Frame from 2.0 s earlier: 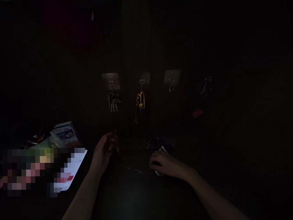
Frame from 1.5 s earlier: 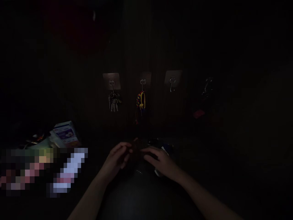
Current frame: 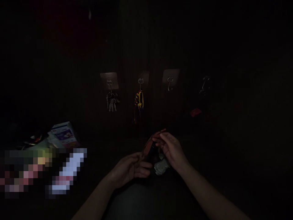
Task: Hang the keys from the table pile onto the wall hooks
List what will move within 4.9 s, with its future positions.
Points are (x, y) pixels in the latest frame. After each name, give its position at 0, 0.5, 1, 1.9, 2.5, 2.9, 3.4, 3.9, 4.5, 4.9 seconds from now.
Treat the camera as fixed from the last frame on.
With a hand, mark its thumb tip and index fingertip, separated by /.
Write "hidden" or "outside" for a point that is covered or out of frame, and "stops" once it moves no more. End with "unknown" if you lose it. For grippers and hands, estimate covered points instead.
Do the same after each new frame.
key with brown leather strap: (150, 144) (151, 140) (144, 118) (140, 103) (139, 102) (140, 102) (140, 104) stops
key on red cord: (133, 169) (133, 169) (133, 169) (133, 169) (133, 169) (133, 169) (133, 169) (133, 169) (137, 157) (143, 157)
left hand: (139, 157)/(146, 155) (142, 159)/(142, 146) (136, 151)/(136, 146) (135, 151)/(136, 148) (136, 152)/(137, 150) (135, 152)/(137, 150) (124, 146)/(126, 144) (132, 167)/(133, 161) (135, 155)/(135, 158) (141, 159)/(146, 164)
right hand: (160, 134)/(159, 136) (162, 132)/(161, 134) (147, 110)/(146, 113) (142, 90)/(142, 91) (141, 96)/(138, 90) (139, 103)/(147, 88) (142, 131)/(142, 118) (142, 163)/(138, 158) (142, 155)/(141, 156) (152, 140)/(152, 142)

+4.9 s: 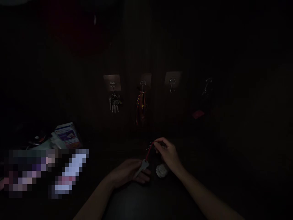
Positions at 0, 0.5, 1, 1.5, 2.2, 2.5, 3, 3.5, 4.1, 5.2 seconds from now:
key on red cord: (146, 159) (148, 153) (146, 149) (147, 151) (150, 126) (145, 110) (144, 107) stops
left hand: (143, 161)/(148, 166) (143, 163)/(143, 158) (139, 159)/(139, 150) (142, 159)/(142, 155) (143, 159)/(141, 158) (143, 159)/(142, 158) (143, 161)/(142, 159) (137, 153)/(136, 152) (136, 153)/(135, 152) (142, 164)/(146, 156)
right hand: (154, 142)/(154, 144) (156, 142)/(156, 143) (155, 144)/(156, 144) (155, 141)/(156, 143) (148, 112)/(148, 112) (146, 93)/(145, 93) (142, 89)/(142, 92) (143, 93)/(143, 94) (149, 109)/(143, 97) (160, 151)/(157, 146)

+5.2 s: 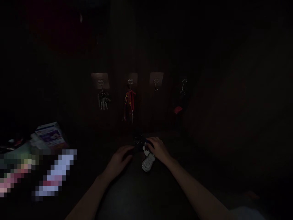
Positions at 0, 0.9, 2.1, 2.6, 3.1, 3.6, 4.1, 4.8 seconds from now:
key with blue fob: hidden hidden hidden (122, 152) (124, 150) (133, 151) (140, 148) (168, 135)
key with blue fob: hidden (149, 145) (156, 143) stops
black-headed key: (136, 147) (127, 155) (122, 168) stops
left hand: (131, 156)/(135, 148) (120, 155)/(125, 145) (115, 146)/(117, 145) (124, 152)/(125, 152) (122, 143)/(122, 147) (131, 146)/(128, 152) (137, 152)/(138, 149) (122, 143)/(122, 143)
right hand: (147, 144)/(144, 140) (154, 141)/(151, 140) (160, 137)/(156, 136) (149, 143)/(145, 143) (147, 144)/(143, 145) (137, 146)/(135, 147) (140, 143)/(138, 145) (167, 124)/(164, 124)

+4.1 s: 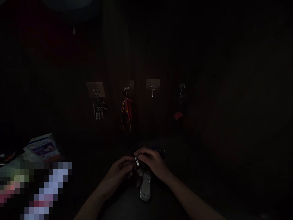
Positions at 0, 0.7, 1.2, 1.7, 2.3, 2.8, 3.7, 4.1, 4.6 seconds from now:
key with blue fob: (137, 161) (168, 145) (189, 117) (183, 109) (179, 106) stops
left hand: (134, 165)/(136, 161) (119, 154)/(119, 154) (117, 157)/(118, 157) (117, 157)/(118, 157) (117, 157)/(119, 157) (117, 158)/(119, 157) (136, 175)/(139, 162) (134, 175)/(137, 171) (128, 170)/(131, 163)
right hand: (138, 155)/(135, 156) (166, 132)/(163, 132) (189, 104)/(190, 107) (183, 96)/(185, 98) (177, 111)/(181, 110) (167, 130)/(169, 125) (150, 152)/(144, 151) (162, 145)/(156, 142) (159, 152)/(155, 148)

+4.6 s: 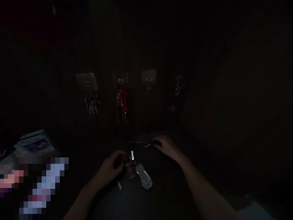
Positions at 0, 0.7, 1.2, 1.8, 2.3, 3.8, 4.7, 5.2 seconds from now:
key ring with dark red tag: (131, 171) (130, 172) (130, 172) (130, 172) (130, 172) hidden (131, 151) (132, 152)
left hand: (124, 163)/(127, 156) (113, 150)/(115, 149) (123, 159)/(128, 156) (131, 165)/(133, 155) (131, 166)/(134, 161) (125, 154)/(126, 149) (128, 153)/(130, 144) (128, 154)/(131, 145)
right hand: (155, 145)/(152, 140) (158, 142)/(156, 144) (154, 139)/(153, 141) (148, 142)/(145, 142) (139, 149)/(136, 149) (129, 157)/(127, 156) (135, 141)/(135, 141) (139, 138)/(138, 139)

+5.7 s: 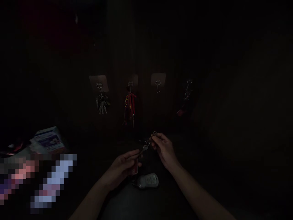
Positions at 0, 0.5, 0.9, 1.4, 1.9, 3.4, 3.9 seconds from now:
key ring with dark red tag: (144, 150) (164, 140) (179, 131) (190, 111) (187, 106) (185, 106) (185, 106)
left hand: (136, 161)/(139, 151) (131, 156)/(132, 149) (124, 149)/(124, 147) (126, 152)/(127, 152) (126, 152)/(127, 152) (127, 154)/(128, 154) (128, 155)/(130, 155)
right hand: (153, 136)/(152, 137) (164, 131)/(164, 131) (184, 119)/(182, 118) (195, 95)/(195, 93) (190, 95)/(192, 94) (169, 137)/(169, 133) (162, 145)/(159, 143)

